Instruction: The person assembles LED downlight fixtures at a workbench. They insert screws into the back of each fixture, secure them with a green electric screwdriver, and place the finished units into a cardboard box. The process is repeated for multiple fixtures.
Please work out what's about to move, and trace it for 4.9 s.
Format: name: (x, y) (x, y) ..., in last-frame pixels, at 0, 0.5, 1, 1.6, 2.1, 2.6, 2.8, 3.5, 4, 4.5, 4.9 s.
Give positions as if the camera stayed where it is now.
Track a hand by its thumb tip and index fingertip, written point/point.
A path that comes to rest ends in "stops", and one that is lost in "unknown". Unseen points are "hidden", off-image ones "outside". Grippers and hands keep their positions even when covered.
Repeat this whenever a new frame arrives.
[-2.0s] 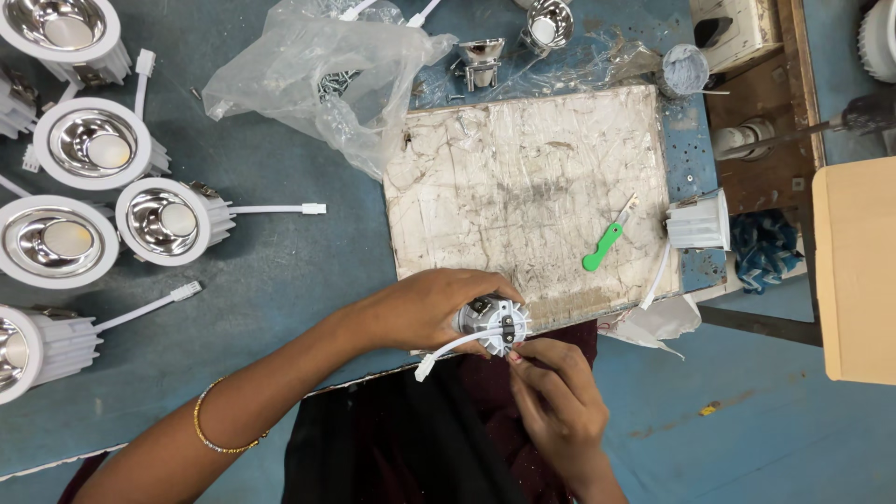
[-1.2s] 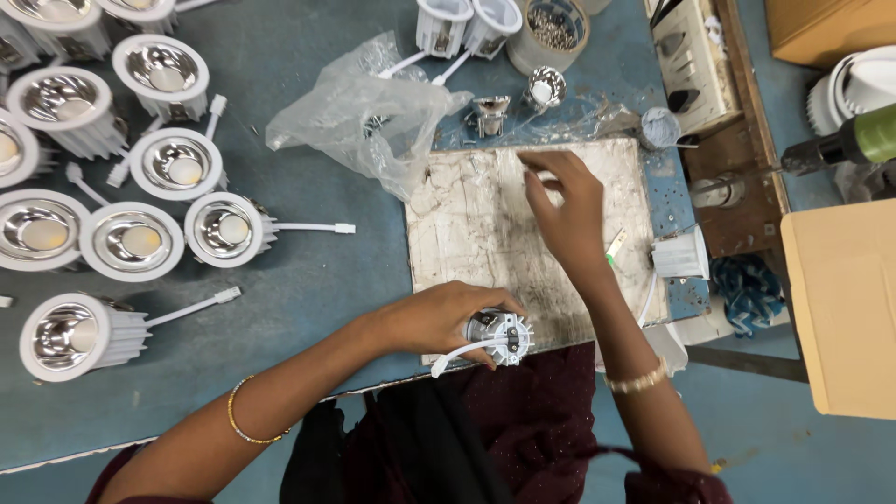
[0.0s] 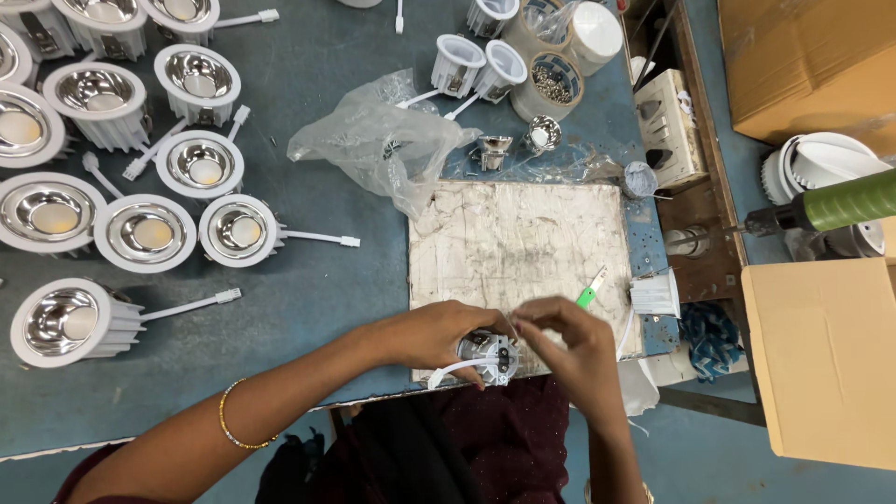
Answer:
green electric screwdriver: (847, 202) (847, 202) (847, 202) outside outside (875, 324) (850, 315) (808, 326) (765, 328) (817, 411) (798, 415)
small metal screw: (510, 323) (505, 341) (502, 341) hidden hidden hidden hidden hidden hidden hidden hidden
left hand: (481, 393)/(506, 336) (484, 395)/(508, 338) (480, 390)/(503, 333) (478, 381)/(505, 327) (479, 379)/(505, 327) (480, 384)/(506, 328) (482, 385)/(508, 328) (487, 391)/(512, 332) (483, 392)/(514, 337) (484, 380)/(512, 318) (486, 381)/(516, 320)
right hand: (519, 327)/(520, 315) (514, 355)/(514, 343) (511, 363)/(506, 344) outside outside outside/(732, 267) outside/(715, 282) (696, 281)/(698, 260) (650, 288)/(678, 282) (869, 340)/(851, 315) (772, 362)/(773, 340)

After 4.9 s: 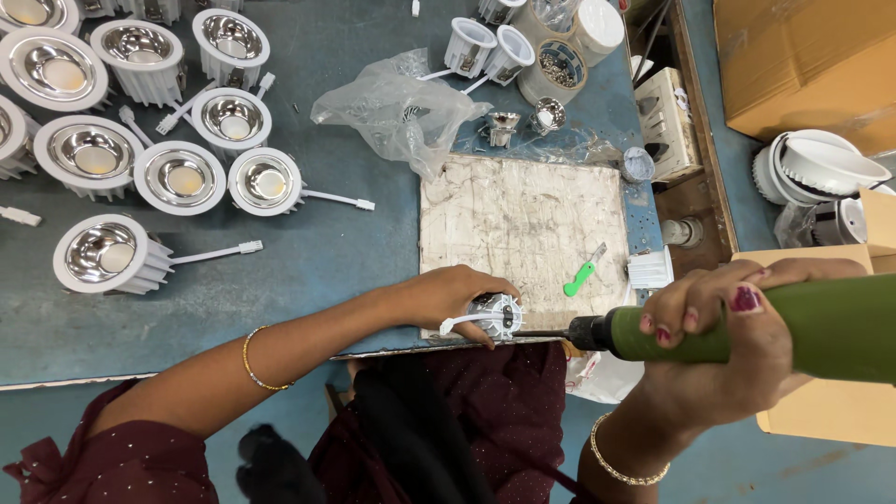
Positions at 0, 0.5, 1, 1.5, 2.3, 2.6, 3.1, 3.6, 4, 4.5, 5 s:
white LED downlight fixture with cable: (497, 315) (497, 318) (499, 323) (493, 312) (447, 246) (400, 216) outside outside stops
white downlight housing with cable: (469, 46) (469, 46) (469, 46) (469, 46) (469, 46) (469, 46) (469, 46) (469, 46) (481, 40) outside (533, 144)
green electric screwdriver: (770, 328) (748, 326) (735, 357) (737, 322) outside stops
left hand: (484, 352)/(515, 297) (485, 354)/(515, 302) (488, 359)/(517, 310) (484, 350)/(513, 300) (414, 193)/(457, 213) (363, 143)/(393, 151) outside outside (486, 43)/(476, 14) outside (468, 167)/(466, 138)
right hand: (752, 306)/(754, 290) (727, 281)/(750, 280) (714, 303)/(747, 308) (660, 281)/(719, 279) (713, 275)/(773, 271) (478, 220)/(492, 201) (475, 219)/(475, 210) (468, 217)/(467, 208) (461, 216)/(461, 209) (460, 216)/(461, 208) (566, 253)/(622, 268)

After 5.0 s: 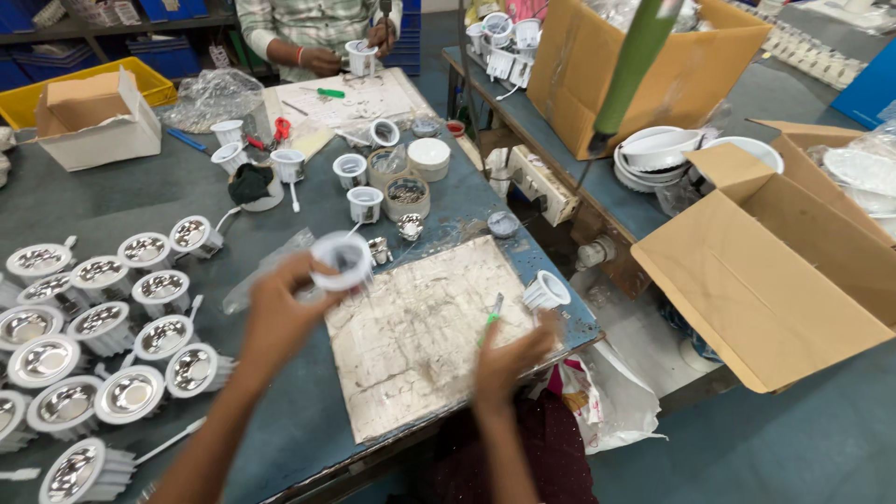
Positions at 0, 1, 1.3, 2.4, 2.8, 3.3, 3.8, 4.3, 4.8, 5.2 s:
white downlight housing with cable: (546, 291) (546, 291) (546, 291) (431, 401) (431, 401) (427, 395) (455, 387) (430, 416) (425, 414) (427, 422)
white downlight housing with cable: (340, 262) (325, 313) stops
chrome reflector cup: (379, 251) (389, 249) (428, 293) (427, 395) (426, 396) (421, 391) hidden hidden hidden hidden
left hand: (350, 293)/(342, 274) (400, 234)/(376, 226) (432, 302)/(430, 292) (439, 430)/(415, 344) (439, 432)/(416, 346) (440, 430)/(413, 343) (434, 401)/(435, 366) (421, 407)/(419, 399) (422, 420)/(446, 390) (424, 456)/(450, 402)
right hand: (495, 318)/(544, 307) (440, 383)/(448, 351) (467, 370)/(483, 327) (446, 423)/(447, 410) (444, 428)/(436, 411) (450, 437)/(422, 402) (466, 402)/(464, 381) (456, 436)/(444, 431) (464, 438)/(464, 435) (495, 430)/(491, 420)

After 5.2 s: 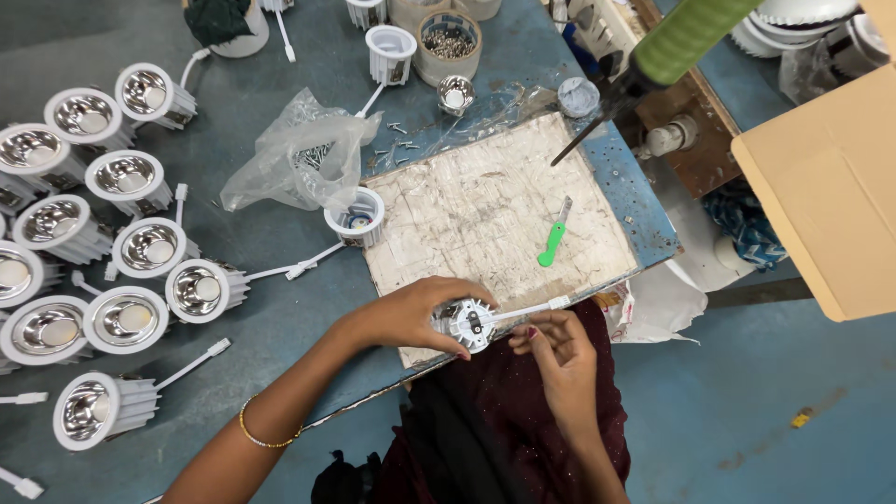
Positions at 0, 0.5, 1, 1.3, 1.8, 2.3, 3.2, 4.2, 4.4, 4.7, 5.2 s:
white downlight housing with cable: (465, 325) (471, 332) (475, 329) (477, 325) (481, 322) (484, 325) (486, 323) (486, 323) (486, 323) (489, 322) (492, 317)
small metal screw: hidden hidden hidden hidden (475, 227) (490, 302) (485, 306) hidden hidden hidden hidden
small metal screw: hidden hidden hidden hidden (508, 225) hidden hidden (510, 332) (499, 337) (498, 341) hidden
left hand: (466, 362)/(493, 307) (465, 368)/(492, 315) (470, 362)/(497, 313) (469, 359)/(498, 311) (472, 357)/(500, 307) (475, 360)/(496, 304) (478, 358)/(497, 304) (477, 358)/(506, 307) (478, 360)/(506, 305) (479, 358)/(505, 304) (482, 352)/(509, 298)
right hand: (535, 331)/(530, 321) (602, 247)/(602, 236) (420, 159)/(405, 143) (424, 155)/(416, 148) (479, 232)/(475, 218) (505, 300)/(494, 291) (512, 325)/(494, 310) (520, 344)/(519, 325) (510, 348)/(507, 333) (508, 356)/(500, 339) (811, 129)/(829, 96)

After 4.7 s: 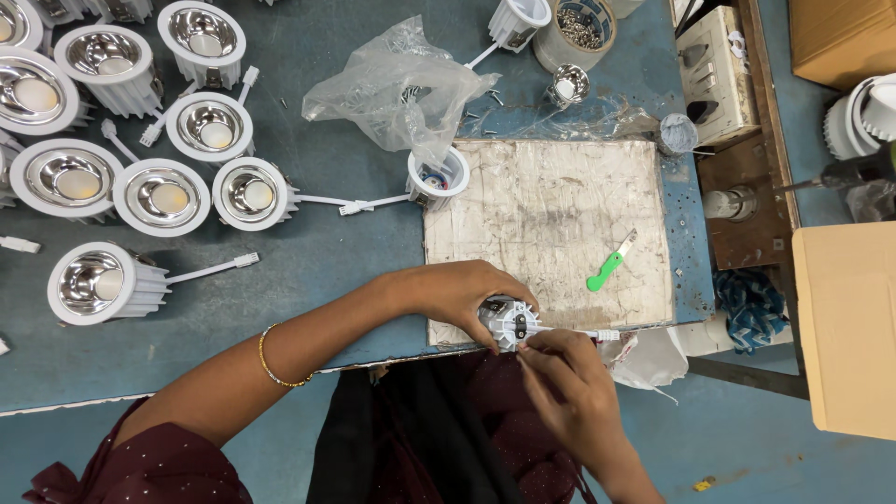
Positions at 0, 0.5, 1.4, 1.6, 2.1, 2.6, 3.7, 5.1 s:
white downlight housing with cable: (510, 323) (513, 319) (517, 316) (518, 316) (519, 317) (519, 319) (520, 308) (522, 323)
green electric screwdriver: (871, 168) (871, 168) (820, 360) (799, 388) (787, 379) (762, 381) (809, 411) (734, 283)
left hand: (491, 356)/(532, 312) (494, 350)/(536, 306) (497, 349)/(538, 305) (498, 348)/(540, 305) (497, 352)/(539, 308) (496, 354)/(538, 310) (499, 342)/(541, 296) (498, 352)/(540, 310)
right hand: (523, 364)/(524, 346) (883, 252)/outside outside outside/(835, 342) outside/(788, 323) outside/(772, 335) (826, 314)/(851, 272) (706, 228)/(788, 247)

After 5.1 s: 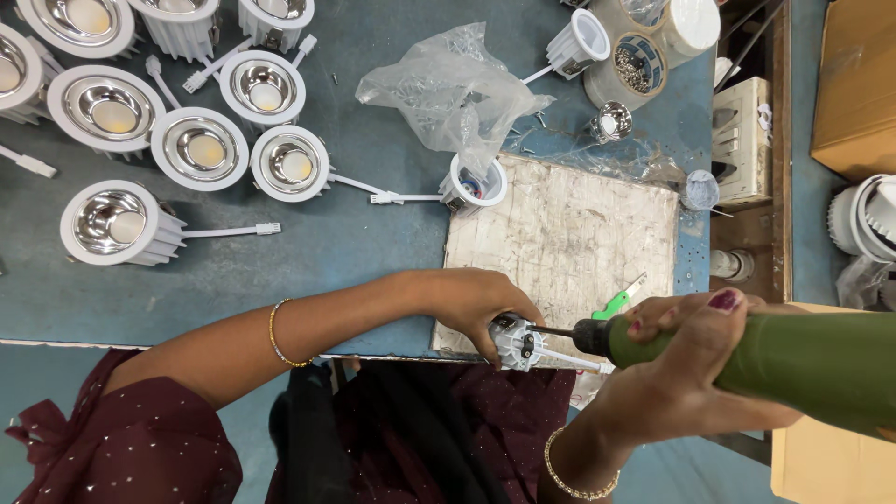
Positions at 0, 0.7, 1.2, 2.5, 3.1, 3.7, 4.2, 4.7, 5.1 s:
white downlight housing with cable: (517, 342) (503, 312) (431, 47) (394, 18) stops
white downlight housing with cable: (473, 185) (473, 185) (473, 185) hidden (463, 158) (492, 295) (474, 295) (482, 302) (483, 302)
chrome reflector cup: (609, 123) (609, 123) (609, 123) (606, 136) (589, 251) (596, 255) (571, 329) (549, 333) (520, 335)
green electric screwdriver: (770, 357) outside outside stops
left hand: (489, 367)/(537, 333) (480, 331)/(527, 299) (447, 57)/outside (576, 131)/(576, 112) (455, 171)/(470, 122) (468, 313)/(478, 304) (477, 320)/(471, 260) (488, 328)/(494, 277) (482, 328)/(488, 279)
right hand: (731, 292)/(800, 324) outside (696, 273)/(722, 277) (585, 245)/(604, 232) (551, 243)/(561, 233) (559, 252)/(568, 238) (548, 332)/(552, 318) (512, 335)/(521, 327) (482, 333)/(491, 321)

